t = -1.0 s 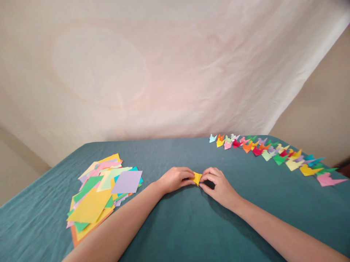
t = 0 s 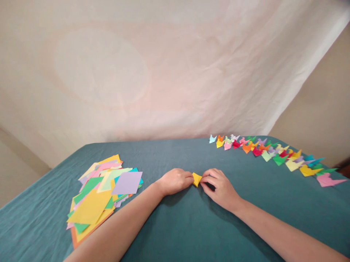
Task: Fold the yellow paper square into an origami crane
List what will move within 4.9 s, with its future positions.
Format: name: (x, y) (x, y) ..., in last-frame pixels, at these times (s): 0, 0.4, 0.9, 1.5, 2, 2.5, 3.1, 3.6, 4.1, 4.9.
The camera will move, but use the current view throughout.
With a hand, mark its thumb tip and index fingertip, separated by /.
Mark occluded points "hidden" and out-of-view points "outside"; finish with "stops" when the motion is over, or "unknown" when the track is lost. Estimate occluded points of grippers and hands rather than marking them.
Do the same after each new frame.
bunch of colored paper squares with lavender top sheet: (116, 186) (116, 186) (116, 186) (116, 186) (116, 186) (116, 186) (116, 189) (115, 188) (108, 191) (40, 153)
right hand: (204, 184)/(200, 184) (204, 184)/(200, 187) (202, 186)/(199, 189) stops

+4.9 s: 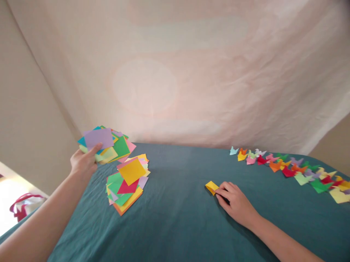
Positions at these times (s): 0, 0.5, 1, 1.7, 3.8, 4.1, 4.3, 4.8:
bunch of colored paper squares with lavender top sheet: (104, 144) (93, 174) (71, 232) hidden hidden hidden hidden hidden

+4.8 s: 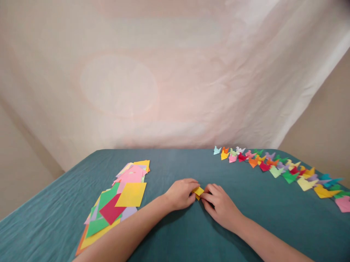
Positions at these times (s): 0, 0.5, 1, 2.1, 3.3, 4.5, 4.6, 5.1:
pile of colored paper squares: (118, 200) (118, 200) (118, 200) (118, 200) (116, 191) (118, 198) (120, 197) (122, 194)
left hand: (196, 194)/(202, 189) (195, 192)/(201, 189) (196, 192)/(201, 189) (170, 193)/(168, 177) (123, 179)/(121, 170) (140, 180)/(141, 175) (135, 172)/(133, 165) (122, 162)/(119, 159)
right hand: (205, 199)/(201, 202) (208, 193)/(203, 194) (207, 190)/(202, 189) (203, 195)/(196, 193) stops

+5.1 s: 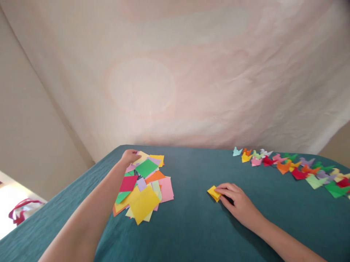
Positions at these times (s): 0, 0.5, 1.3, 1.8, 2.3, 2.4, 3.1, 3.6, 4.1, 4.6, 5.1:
left hand: (142, 156)/(139, 153) (157, 176)/(159, 167) (204, 203)/(206, 185) (219, 198)/(222, 191) (219, 196)/(222, 192) (218, 195)/(221, 192) (216, 192)/(221, 188) (214, 190)/(216, 192) (215, 186)/(217, 186) (216, 187)/(219, 187) (212, 189)/(217, 181)
right hand: (222, 197)/(215, 194) (222, 196)/(214, 194) (222, 195)/(214, 191) (222, 195)/(215, 190) (221, 192)/(219, 191) (222, 192)/(219, 191) (228, 192)/(221, 192) (226, 192)/(220, 191) (225, 191)/(219, 190) (223, 187)/(220, 191) (224, 190)/(221, 191)

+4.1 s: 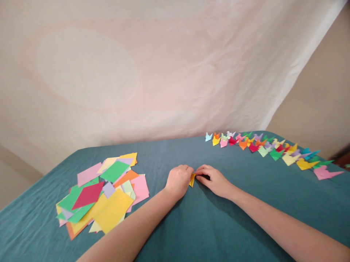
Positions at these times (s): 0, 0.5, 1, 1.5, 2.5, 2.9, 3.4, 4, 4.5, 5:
left hand: (190, 174)/(192, 175) (190, 175)/(193, 175) (187, 179)/(192, 170) (189, 179)/(192, 172) (187, 183)/(190, 181) (184, 179)/(184, 177) (187, 179)/(188, 176) (185, 180)/(189, 176) (188, 179)/(188, 176) (188, 179)/(188, 175)

